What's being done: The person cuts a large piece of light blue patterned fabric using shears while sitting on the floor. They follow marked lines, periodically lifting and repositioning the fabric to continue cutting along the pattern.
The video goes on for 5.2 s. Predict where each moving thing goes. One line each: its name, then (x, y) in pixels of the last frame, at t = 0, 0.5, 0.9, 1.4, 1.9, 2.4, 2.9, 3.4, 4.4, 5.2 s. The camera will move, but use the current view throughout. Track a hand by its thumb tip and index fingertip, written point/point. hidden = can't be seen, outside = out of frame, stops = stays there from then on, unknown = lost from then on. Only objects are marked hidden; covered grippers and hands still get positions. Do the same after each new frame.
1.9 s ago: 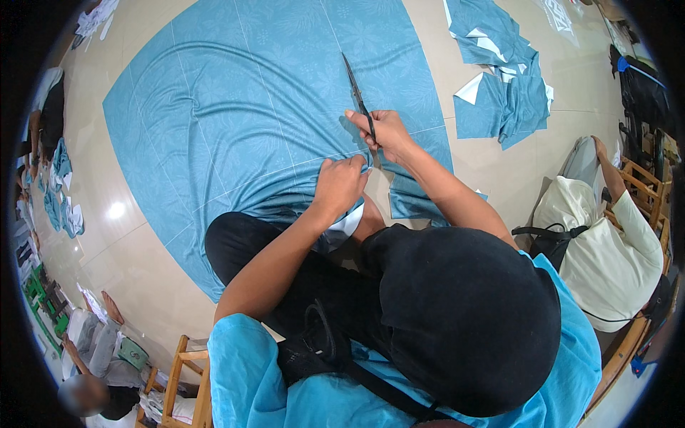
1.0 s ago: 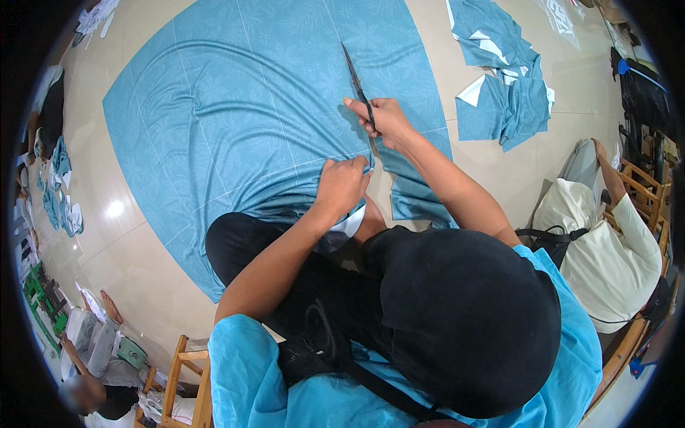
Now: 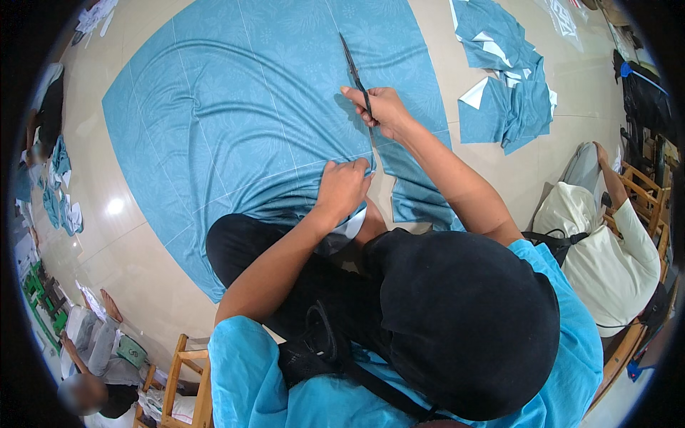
black shears: (359, 82) (355, 71) (355, 71) (349, 57) (350, 57) (346, 48) (347, 47) (341, 34) (338, 21) (337, 22)
right hand: (340, 89)/(358, 103) (337, 77)/(354, 91) (335, 77)/(353, 91) (331, 62)/(347, 78) (331, 64)/(348, 79) (328, 55)/(344, 70) (327, 53)/(343, 67) (323, 39)/(338, 54) (319, 26)/(334, 41) (316, 28)/(333, 40)

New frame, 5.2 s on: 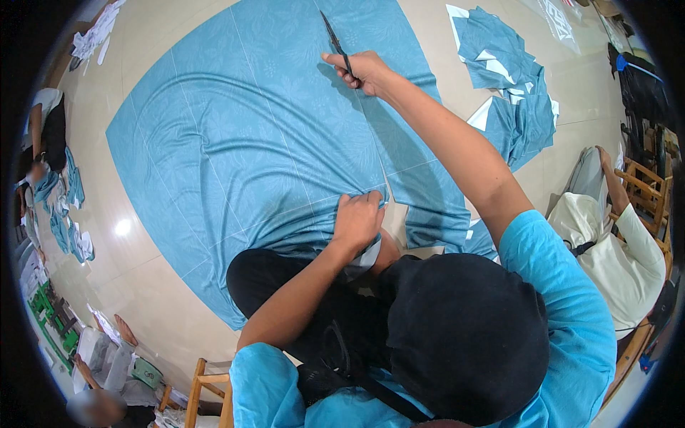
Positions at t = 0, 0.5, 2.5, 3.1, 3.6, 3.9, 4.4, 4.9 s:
black shears: (340, 50) (337, 39) (329, 27) (325, 14) (324, 16) (321, 9) stops
right hand: (319, 57)/(337, 69) (316, 44)/(334, 57) (309, 33)/(327, 44) (304, 21)/(323, 31) (304, 24)/(320, 33) (300, 15)/(319, 24) stops

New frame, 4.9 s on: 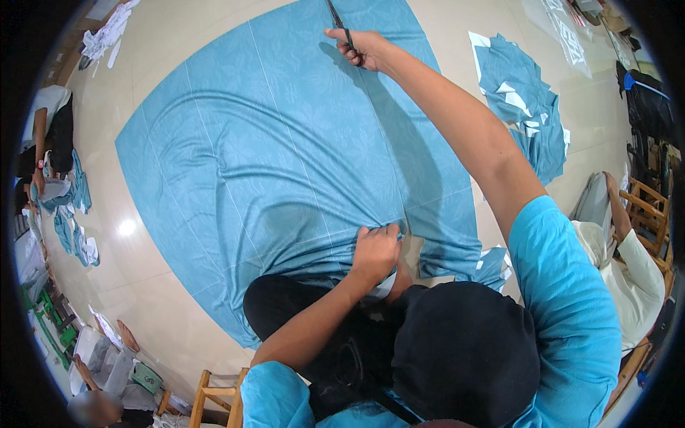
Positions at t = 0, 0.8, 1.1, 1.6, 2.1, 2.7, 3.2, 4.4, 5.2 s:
black shears: (341, 26) (340, 18) (340, 17) (342, 18) (343, 17) (343, 16) (343, 16) (445, 230) (484, 217)
large light blue patterned fabric: (276, 165) (275, 164) (275, 164) (274, 164) (273, 163) (273, 164) (273, 164) (247, 171) (255, 149)
light blue fabric strip: (424, 152) (424, 152) (424, 152) (424, 152) (424, 152) (424, 152) (424, 152) (461, 204) hidden
left hand: (400, 240)/(394, 236) (402, 241)/(393, 236) (402, 241)/(393, 236) (402, 240)/(393, 236) (402, 241)/(394, 237) (402, 241)/(393, 237) (401, 241)/(392, 238) (301, 187)/(278, 180) (235, 53)/(220, 51)
right hand: (321, 33)/(339, 44) (318, 25)/(336, 34) (318, 25)/(336, 34) (321, 28)/(339, 35) (323, 26)/(340, 34) (321, 23)/(341, 31) (323, 25)/(341, 31) (448, 246)/(462, 233) (355, 253)/(344, 240)

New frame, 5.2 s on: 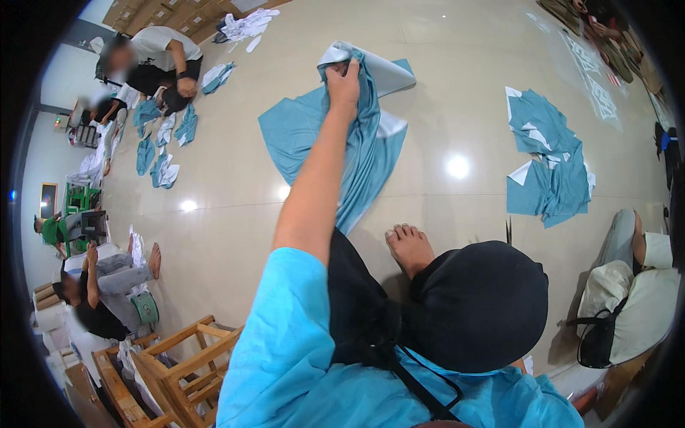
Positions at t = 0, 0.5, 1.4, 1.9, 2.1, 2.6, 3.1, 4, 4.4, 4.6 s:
black shears: (510, 235) (471, 223) (548, 190) (563, 46) (595, 57) hidden (609, 125) (481, 146) (473, 154) (489, 154)
large light blue patterned fabric: (348, 134) (341, 128) (377, 150) (385, 148) (358, 62) (381, 53) (415, 108) (417, 117) stops
left hand: (353, 69)/(343, 67) (376, 177)/(367, 174) (270, 176)/(281, 175) (181, 124)/(188, 120) (122, 101)/(129, 96) (123, 162)/(133, 155) (236, 159)/(236, 166) (273, 180)/(265, 174) (436, 182)/(437, 173) (443, 177)/(443, 173)
right hand: (395, 244)/(390, 231) (396, 242)/(394, 234) (522, 197)/(526, 201) (549, 49)/(550, 52) outside unknown

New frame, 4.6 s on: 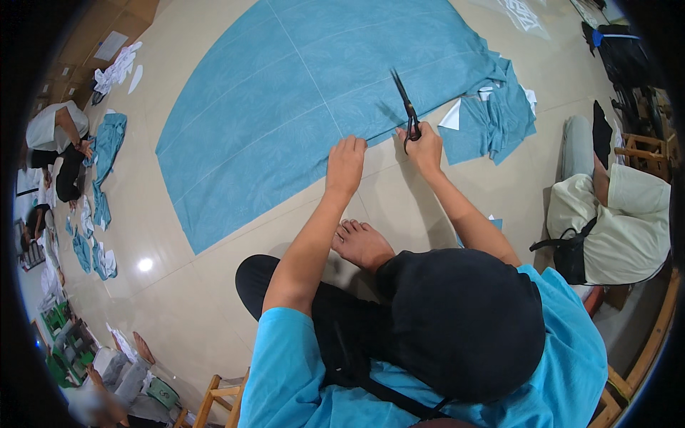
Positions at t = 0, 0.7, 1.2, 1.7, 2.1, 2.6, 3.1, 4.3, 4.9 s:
black shears: (408, 106) (463, 97) (473, 108) (487, 115) (483, 123) (410, 229) (389, 223) stops
large light blue patterned fabric: (316, 91) (320, 99) (315, 104) (328, 111) (331, 118) (332, 119) (334, 129) (331, 136) (332, 135)
left hand: (364, 151)/(363, 147) (369, 165)/(368, 158) (308, 185)/(276, 161) (323, 201)/(290, 173) (321, 209)/(288, 184) (344, 197)/(319, 169) (355, 207)/(352, 196) (362, 201)/(360, 197) (362, 201)/(360, 197)
right hand: (398, 130)/(412, 134) (438, 93)/(446, 100) (453, 120)/(461, 127) (468, 133)/(476, 139) (467, 138)/(476, 145) (410, 246)/(413, 258) (393, 235)/(394, 253) (382, 236)/(393, 249) (380, 237)/(392, 250)

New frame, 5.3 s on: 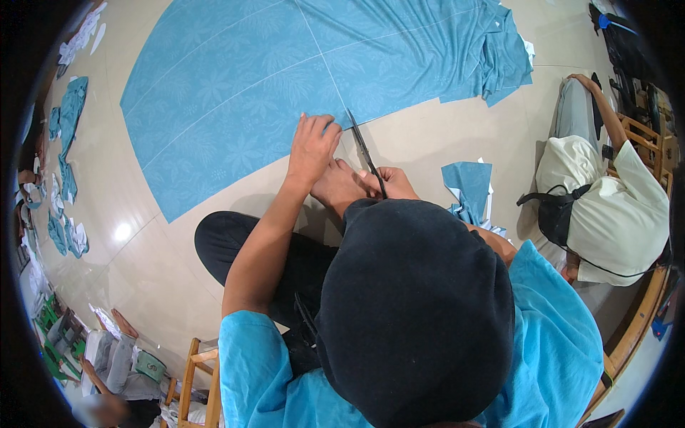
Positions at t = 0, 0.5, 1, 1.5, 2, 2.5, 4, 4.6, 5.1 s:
black shears: (366, 157) (365, 156) (365, 156) (366, 159) (366, 158) (364, 152) (360, 145) stops
right hand: (359, 173)/(372, 189) (359, 173)/(371, 188) (358, 173)/(371, 189) (358, 173)/(370, 190) (357, 176)/(371, 192) (356, 166)/(366, 183) (351, 161)/(363, 177) (351, 158)/(365, 173) (349, 157)/(363, 172)

